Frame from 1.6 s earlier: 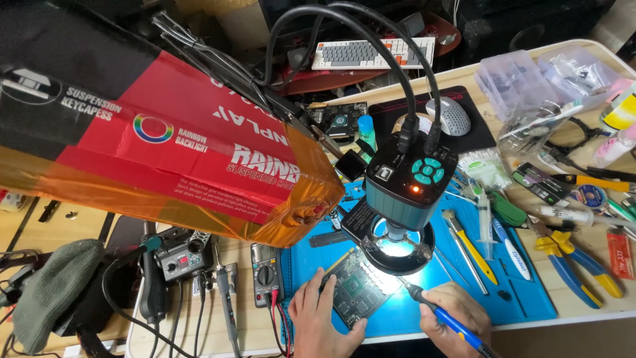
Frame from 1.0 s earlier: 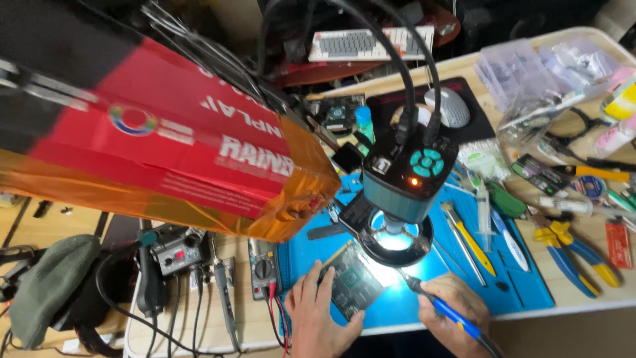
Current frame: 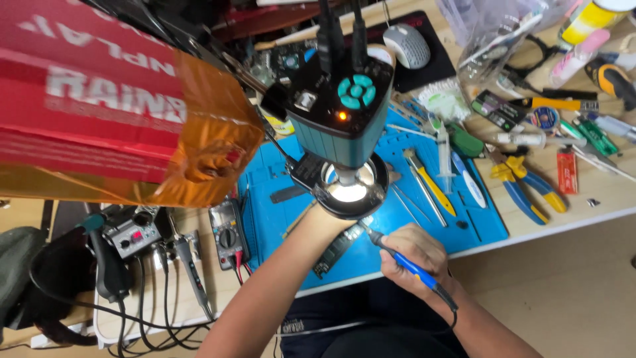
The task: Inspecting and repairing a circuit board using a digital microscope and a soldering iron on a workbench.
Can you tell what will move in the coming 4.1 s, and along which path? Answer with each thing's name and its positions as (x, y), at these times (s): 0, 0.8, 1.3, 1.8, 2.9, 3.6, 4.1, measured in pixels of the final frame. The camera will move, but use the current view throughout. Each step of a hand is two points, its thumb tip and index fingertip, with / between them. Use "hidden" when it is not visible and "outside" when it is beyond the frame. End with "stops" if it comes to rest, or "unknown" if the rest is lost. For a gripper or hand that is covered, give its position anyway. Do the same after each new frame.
blue soldering iron: (405, 263) (404, 263) (403, 264) (399, 263) (395, 268) stops
metal tweezers: (408, 206) (331, 251) (287, 277) (241, 281) (305, 215) stops
left hand: (359, 174)/(364, 168) (337, 207)/(340, 207) (270, 296)/(262, 318) (248, 284)/(239, 276) (319, 216)/(319, 208) (324, 217)/(326, 210) (323, 218)/(324, 210)

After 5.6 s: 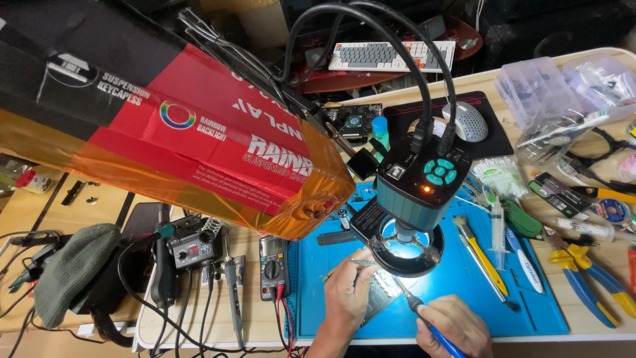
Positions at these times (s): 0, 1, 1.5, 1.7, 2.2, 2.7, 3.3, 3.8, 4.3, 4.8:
blue soldering iron: (434, 330) (434, 331) (435, 330) (434, 328) (439, 327) (439, 327) (442, 327) (452, 320) (457, 325) (462, 318)
metal tweezers: (361, 263) (361, 264) (362, 265) (362, 265) (360, 267) (360, 267) (359, 266) (351, 263) (345, 266) (359, 273)
right hand: (415, 320)/(416, 311) (414, 320)/(417, 310) (417, 317)/(420, 309) (418, 317)/(421, 307) (421, 314)/(426, 304) (421, 315)/(426, 304) (421, 314)/(427, 305) (434, 307)/(437, 299) (436, 311)/(443, 303) (442, 303)/(448, 293)

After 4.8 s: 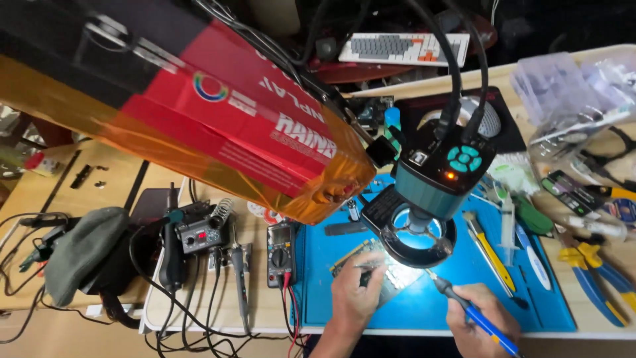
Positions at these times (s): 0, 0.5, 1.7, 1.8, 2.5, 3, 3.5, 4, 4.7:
blue soldering iron: (470, 311) (461, 311) (439, 304) (437, 301) (439, 303) stops
metal tweezers: (368, 265) (339, 272) (350, 267) (349, 266) (361, 265) (366, 268) stops
left hand: (384, 266)/(380, 256) (346, 273)/(345, 267) (362, 267)/(359, 252) (363, 266)/(359, 252) (374, 267)/(373, 256) (378, 268)/(378, 256) (379, 269)/(379, 256) (379, 269)/(380, 259) (379, 268)/(381, 261)
right hand: (451, 297)/(457, 287) (440, 296)/(446, 274) (416, 292)/(424, 265) (416, 290)/(422, 266) (422, 286)/(426, 276) (424, 289)/(426, 271) stops

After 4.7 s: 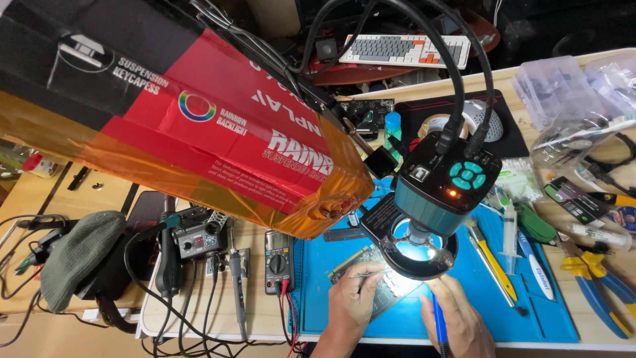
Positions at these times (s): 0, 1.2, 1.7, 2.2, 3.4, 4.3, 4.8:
blue soldering iron: (438, 315) (438, 315) (438, 316) (440, 320) (442, 325) outside outside
metal tweezers: (365, 274) (365, 274) (365, 273) (347, 271) (334, 272) (488, 349) (490, 352)
left hand: (378, 275)/(380, 268) (377, 274)/(381, 267) (378, 275)/(380, 268) (362, 271)/(364, 263) (341, 272)/(336, 268) outside/(488, 352) (383, 269)/(404, 254)
right hand: (421, 300)/(426, 279) (422, 300)/(426, 281) (422, 300)/(426, 278) (422, 303)/(427, 280) (421, 306)/(426, 285) (497, 347)/(540, 345) (497, 343)/(537, 341)

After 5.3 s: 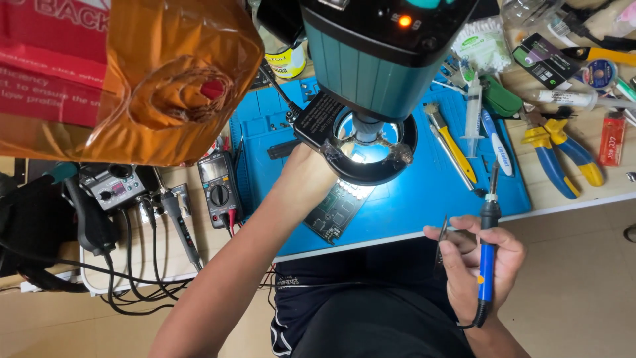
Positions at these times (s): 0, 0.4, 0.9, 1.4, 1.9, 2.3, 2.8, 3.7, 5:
green graphics card circuit board: (335, 205) (336, 208) (340, 210) (348, 208) (363, 220) (363, 211) (379, 217) (389, 212) (385, 212)
blue soldering iron: (488, 256) (483, 257) (471, 261) (469, 261) (468, 267) (452, 268) (454, 252) (460, 229) (459, 220)
metal tweezers: (441, 242) (440, 236) (430, 239) (428, 239) (428, 242) (414, 245) (418, 237) (424, 217) (423, 207)
left hand: (351, 135)/(356, 147) (344, 137)/(350, 142) (306, 195)/(312, 190) (352, 148)/(355, 144) (333, 174)/(337, 164) (321, 184)/(316, 174) (333, 186)/(331, 177) (336, 189)/(334, 179) (333, 191)/(332, 184)
right hand: (443, 245)/(480, 236) (441, 248)/(476, 237) (429, 254)/(462, 243) (427, 255)/(458, 243) (427, 256)/(460, 248) (414, 257)/(440, 249) (415, 246)/(440, 237) (422, 229)/(446, 211) (417, 220)/(438, 199)

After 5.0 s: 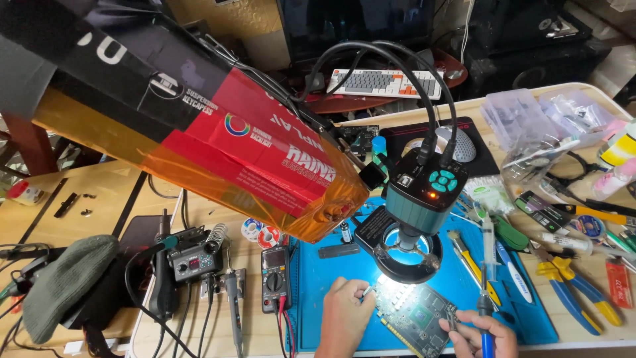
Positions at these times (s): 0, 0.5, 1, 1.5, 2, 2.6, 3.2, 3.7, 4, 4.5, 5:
green graphics card circuit board: (417, 317) (414, 314) (415, 314) (419, 314) (422, 313) (422, 312) (423, 308) (423, 303) (423, 301) (422, 296) (421, 291)
blue soldering iron: (487, 339) (487, 341) (485, 343) (485, 343) (490, 345) (491, 340) (492, 332) (494, 320) (493, 312) (494, 318) (488, 307)
metal tweezers: (452, 321) (452, 325) (448, 329) (451, 332) (455, 328) (455, 319) (455, 311) (459, 296) (458, 290) (458, 295) (454, 285)
left hand: (371, 293)/(370, 287) (370, 294)/(369, 287) (374, 293)/(369, 288) (375, 294)/(369, 288) (375, 295)/(373, 296) (376, 298)/(371, 303) (380, 300)/(372, 304) (386, 306)/(378, 291) (390, 315)/(381, 297) (391, 312)/(383, 301) (398, 314)/(385, 302)
right hand: (447, 334)/(466, 316) (475, 325)/(454, 319) (474, 326)/(453, 322) (471, 329)/(453, 325) (453, 345)/(456, 326) (452, 333)/(471, 316) (454, 326)/(472, 311) (459, 312)/(475, 297) (459, 306)/(473, 286) (458, 312)/(474, 293) (456, 302)/(468, 286)

